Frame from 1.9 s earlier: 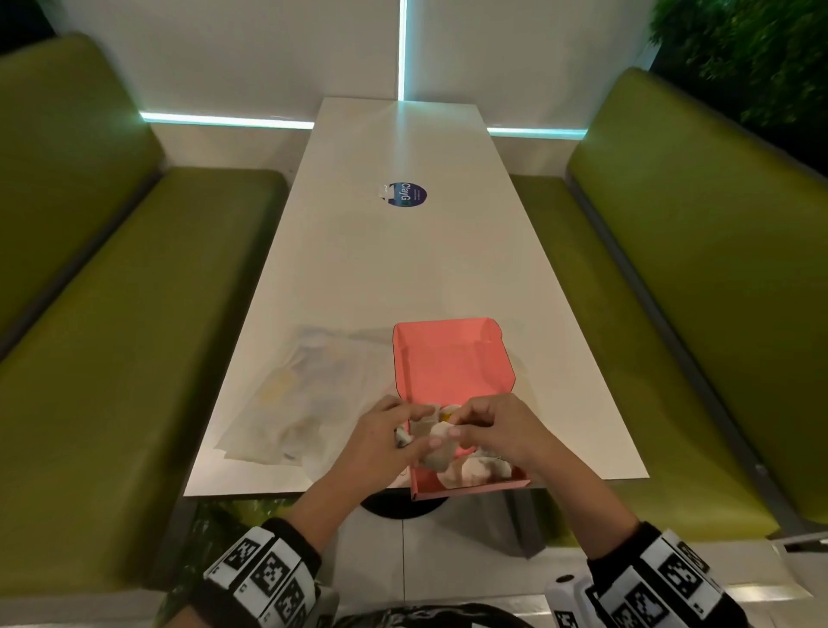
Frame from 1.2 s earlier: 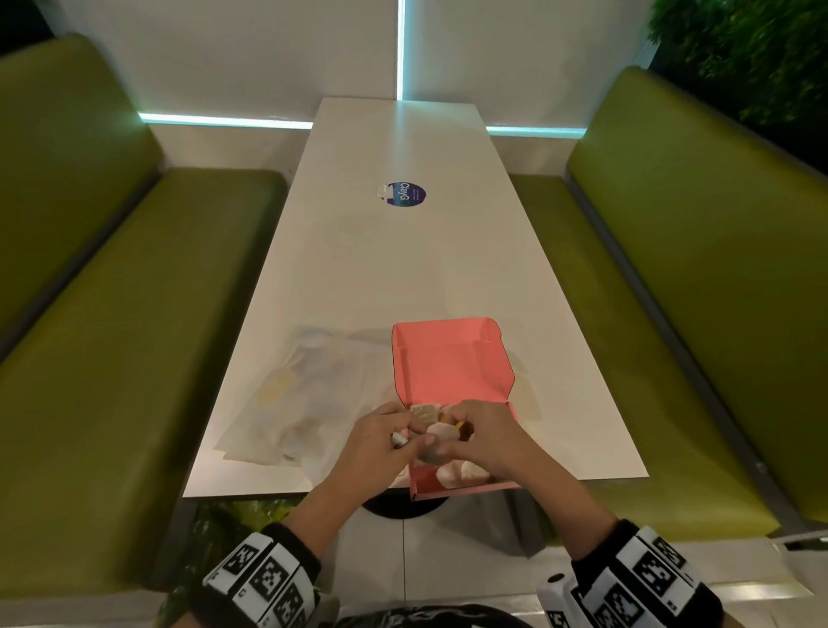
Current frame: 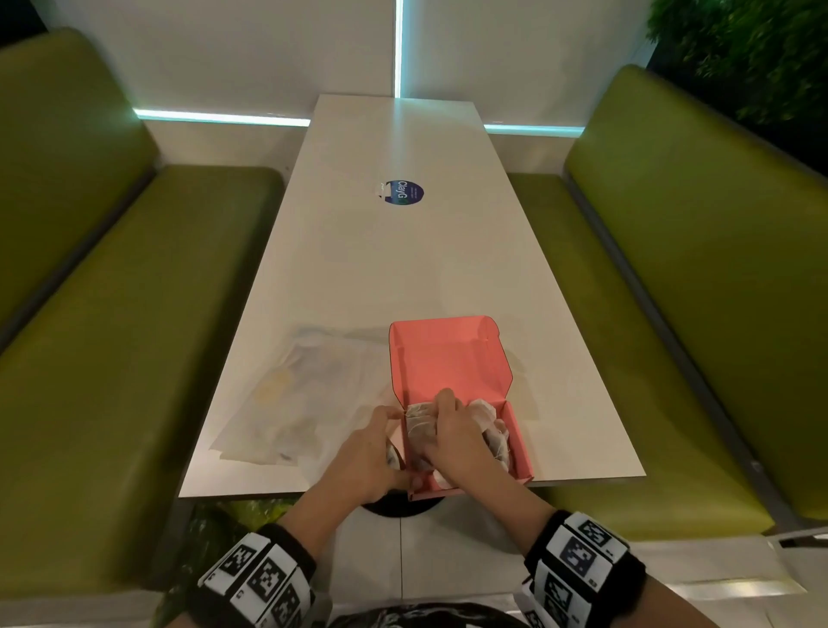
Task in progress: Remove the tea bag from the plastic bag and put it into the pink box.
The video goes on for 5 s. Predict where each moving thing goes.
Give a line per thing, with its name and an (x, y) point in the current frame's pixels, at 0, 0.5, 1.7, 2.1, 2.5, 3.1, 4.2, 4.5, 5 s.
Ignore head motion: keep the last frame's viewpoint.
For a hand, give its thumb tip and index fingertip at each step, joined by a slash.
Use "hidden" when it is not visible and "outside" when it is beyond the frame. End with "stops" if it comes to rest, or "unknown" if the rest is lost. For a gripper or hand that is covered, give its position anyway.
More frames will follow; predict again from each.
white tea bag: hidden hidden (484, 429) (460, 443) (440, 444) (435, 446) (425, 407) (433, 426) (437, 442)
crumpled white wrapper scraps: (393, 456) (393, 456) (401, 432) (417, 436) (404, 432) (407, 432) (382, 404) (388, 412) (401, 424)
left hand: (426, 480)/(401, 410) (422, 481)/(397, 430) (429, 431)/(430, 414) (455, 448)/(454, 414) (435, 432)/(442, 416) (434, 423)/(439, 422) (409, 383)/(414, 389) (424, 396)/(426, 408) (432, 409)/(434, 420)
right hand: (424, 434)/(432, 414) (446, 472)/(444, 449) (491, 409)/(484, 404) (457, 431)/(460, 429) (464, 428)/(469, 421) (471, 391)/(468, 394) (420, 485)/(420, 489) (447, 414)/(446, 418) (437, 411)/(437, 409)

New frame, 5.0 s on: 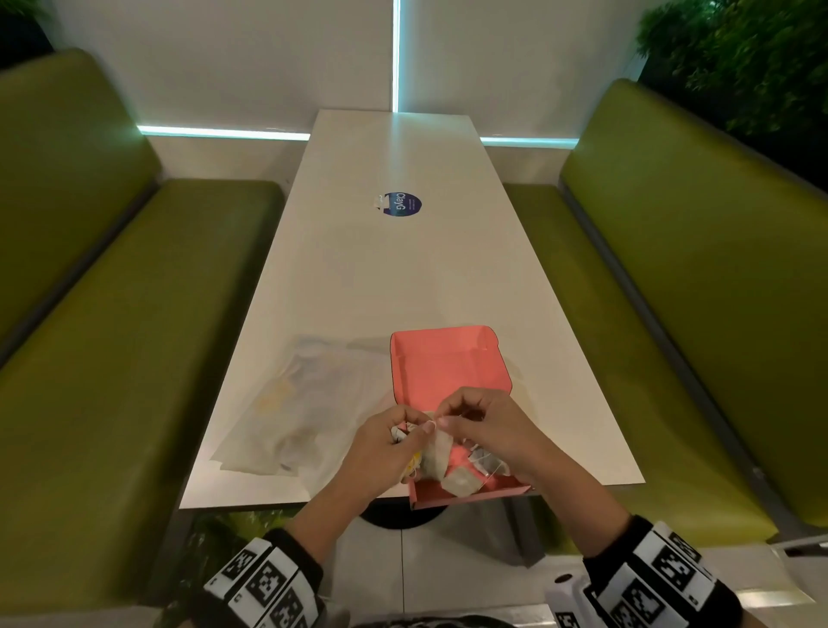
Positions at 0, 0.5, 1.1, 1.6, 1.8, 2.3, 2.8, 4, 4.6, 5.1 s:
white tea bag: (436, 451) (434, 442) (436, 435) (437, 469) (432, 472) (423, 454) (427, 473) stops
white tea bag: (461, 482) (461, 482) (461, 482) hidden hidden hidden hidden (476, 425) (445, 438) (429, 419)
crumpled white wrapper scraps: (400, 433) (400, 440) (403, 447) (390, 461) (390, 462) (390, 463) (392, 463) (386, 445) (403, 435) (390, 420)
left hand: (430, 418)/(432, 428) (444, 451)/(438, 405) (440, 457)/(436, 441) (424, 484)/(408, 423) (423, 484)/(407, 424) (426, 483)/(407, 422) (421, 482)/(408, 424) (421, 445)/(407, 416) (439, 428)/(438, 432) (417, 401)/(417, 411)
right hand: (435, 420)/(435, 417) (441, 426)/(437, 421) (424, 440)/(437, 435) (429, 476)/(425, 472) (417, 486)/(427, 480) (426, 460)/(422, 423) (432, 478)/(431, 486) (478, 400)/(468, 393) (449, 418)/(444, 409) (434, 460)/(438, 478)

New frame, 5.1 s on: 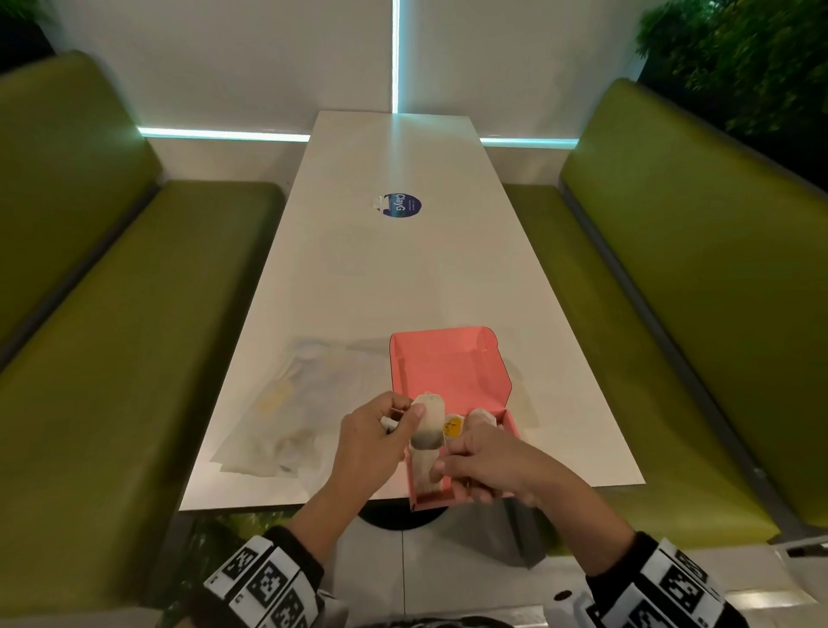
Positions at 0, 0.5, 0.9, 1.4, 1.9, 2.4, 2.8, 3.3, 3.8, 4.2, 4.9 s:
white tea bag: (428, 421) (432, 426) (443, 463) (441, 465) (441, 445) (434, 437) (440, 474) (431, 481) (433, 469) (433, 471) (431, 464)
crumpled white wrapper scraps: (389, 422) (388, 420) (405, 442) (404, 444) (401, 451) (401, 444) (398, 448) (405, 454) (404, 452) (397, 457) (398, 458)
left hand: (416, 402)/(416, 413) (420, 400)/(421, 416) (442, 436)/(439, 449) (447, 436)/(439, 446) (447, 452)/(445, 452) (442, 444)/(437, 436) (430, 452)/(416, 431) (435, 447)/(417, 449) (425, 441)/(412, 441) (431, 478)/(407, 422) (431, 484)/(410, 415)
right hand: (434, 461)/(437, 480) (425, 475)/(430, 503) (444, 435)/(438, 459) (436, 442)/(442, 436) (432, 423)/(436, 423) (436, 443)/(435, 434) (442, 463)/(437, 460) (427, 494)/(430, 487) (432, 474)/(437, 464) (425, 484)/(438, 458) (421, 495)/(428, 442)

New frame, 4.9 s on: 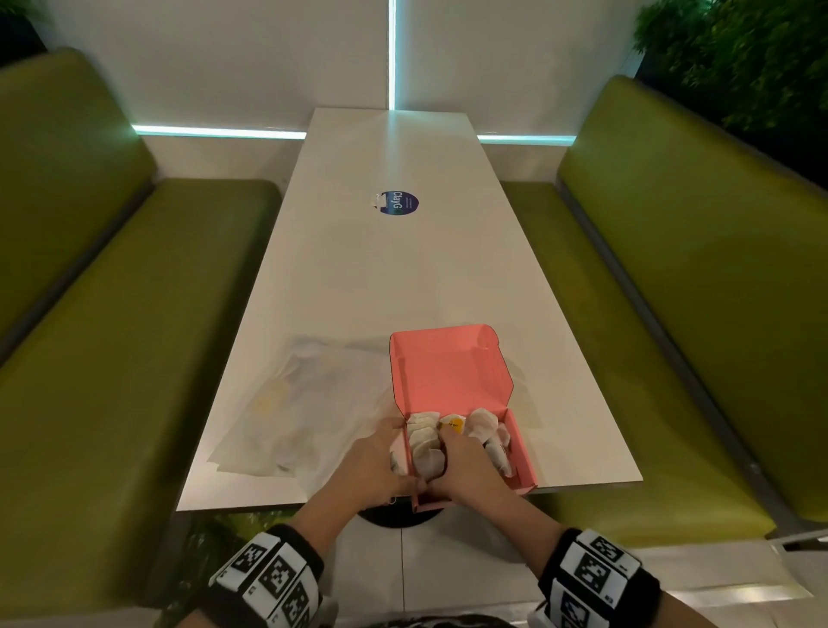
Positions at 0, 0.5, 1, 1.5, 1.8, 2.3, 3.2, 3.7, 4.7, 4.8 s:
white tea bag: hidden (480, 431) (482, 439) (452, 424) (427, 435) (457, 446) (454, 463) (441, 476) (432, 478) (432, 479)
crumpled white wrapper scraps: (396, 457) (394, 457) (392, 434) (406, 428) (392, 419) (420, 438) (401, 446) (403, 457) hidden hidden
left hand: (429, 482)/(408, 414) (423, 478)/(398, 416) (426, 433)/(414, 422) (437, 415)/(444, 424) (413, 406)/(421, 400) (455, 439)/(456, 420) (425, 453)/(425, 444) (421, 463)/(403, 430) (433, 446)/(425, 441) (430, 442)/(422, 438)
right hand: (419, 493)/(426, 440) (484, 450)/(488, 428) (500, 416)/(492, 418) (461, 426)/(462, 416) (482, 388)/(481, 391) (450, 438)/(456, 420) (460, 466)/(459, 465) (442, 486)/(450, 480) (431, 489)/(441, 490) (430, 492)/(442, 494)

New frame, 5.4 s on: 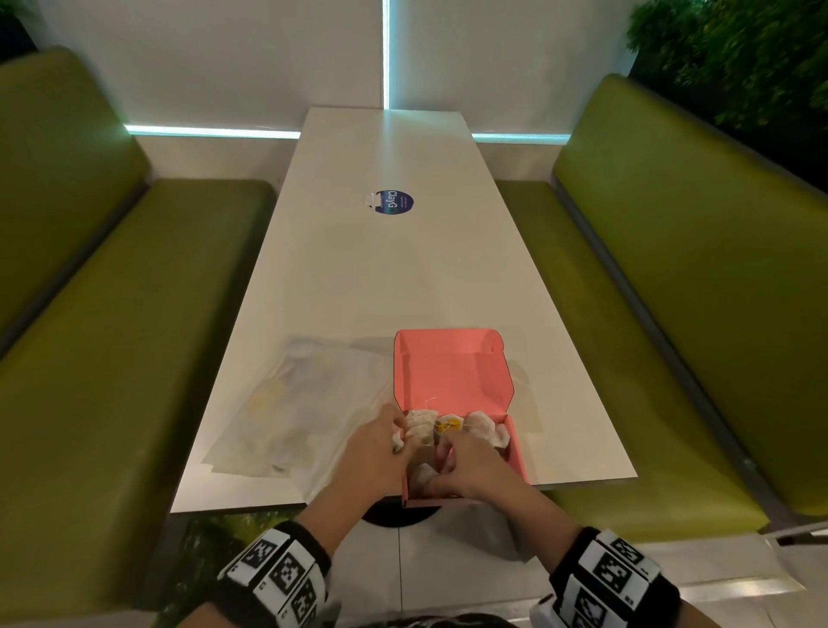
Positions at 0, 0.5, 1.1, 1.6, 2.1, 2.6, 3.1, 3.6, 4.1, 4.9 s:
white tea bag: (480, 426) (480, 426) (487, 399) (455, 417) (439, 409) (435, 399) (433, 403) (440, 438) (428, 422) (438, 431)
crumpled white wrapper scraps: (397, 440) (396, 455) (392, 440) (418, 426) (400, 410) (394, 404) (394, 402) (409, 422) (419, 416) (423, 430)
left hand: (417, 430)/(407, 421) (428, 482)/(407, 415) (420, 436)/(407, 416) (454, 416)/(456, 402) (430, 391)/(431, 403) (423, 383)/(425, 392) (422, 381)/(426, 391) (439, 412)/(434, 422) (438, 408)/(436, 403) (443, 421)/(441, 414)
right hand: (419, 475)/(438, 457) (421, 479)/(429, 450) (500, 387)/(504, 384) (464, 423)/(468, 416) (444, 458)/(436, 470) (425, 459)/(415, 453) (434, 456)/(427, 465) (452, 401)/(443, 411) (487, 401)/(488, 400) (479, 400)/(474, 400)

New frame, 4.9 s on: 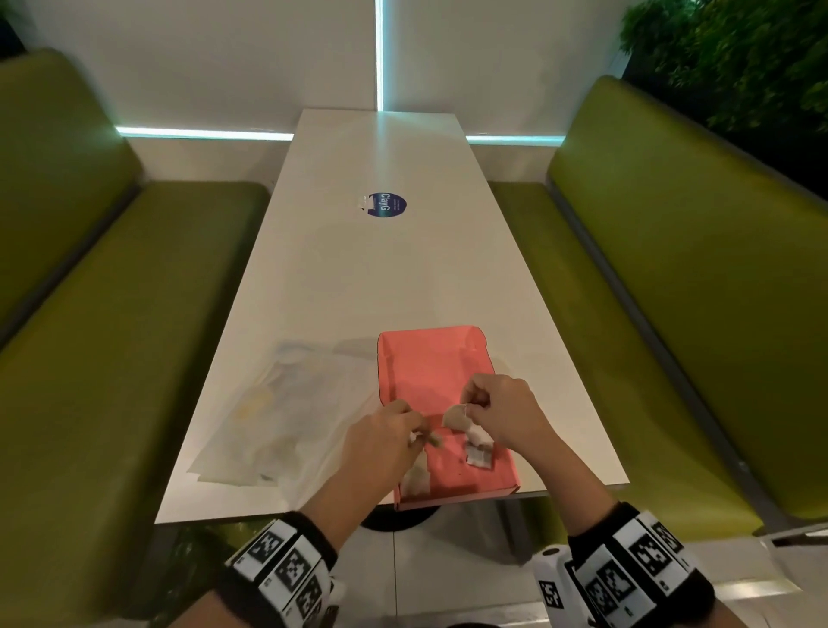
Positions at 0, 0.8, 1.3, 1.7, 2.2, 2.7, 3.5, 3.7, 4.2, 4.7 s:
white tea bag: (479, 448) (479, 448) (478, 446) (478, 445) (478, 443) (471, 432) (450, 428) (451, 447) (468, 436) (438, 452)
crumpled white wrapper scraps: (413, 438) (418, 452) (390, 448) (384, 454) (384, 453) (384, 452) (402, 442) (408, 451) (382, 443) (377, 448)
left hand: (432, 428)/(430, 420) (440, 444)/(441, 434) (408, 446)/(406, 414) (405, 454)/(396, 411) (407, 454)/(394, 411) (408, 453)/(395, 411) (436, 437)/(439, 433) (440, 450)/(435, 450) (410, 434)/(408, 430) (399, 448)/(394, 427)
right hand: (469, 407)/(464, 407) (452, 407)/(444, 404) (438, 433)/(435, 431) (433, 421)/(445, 412) (476, 417)/(476, 417) (466, 439)/(475, 427) (470, 418)/(456, 412) (445, 454)/(428, 420) (471, 422)/(480, 420) (457, 449)/(452, 445)

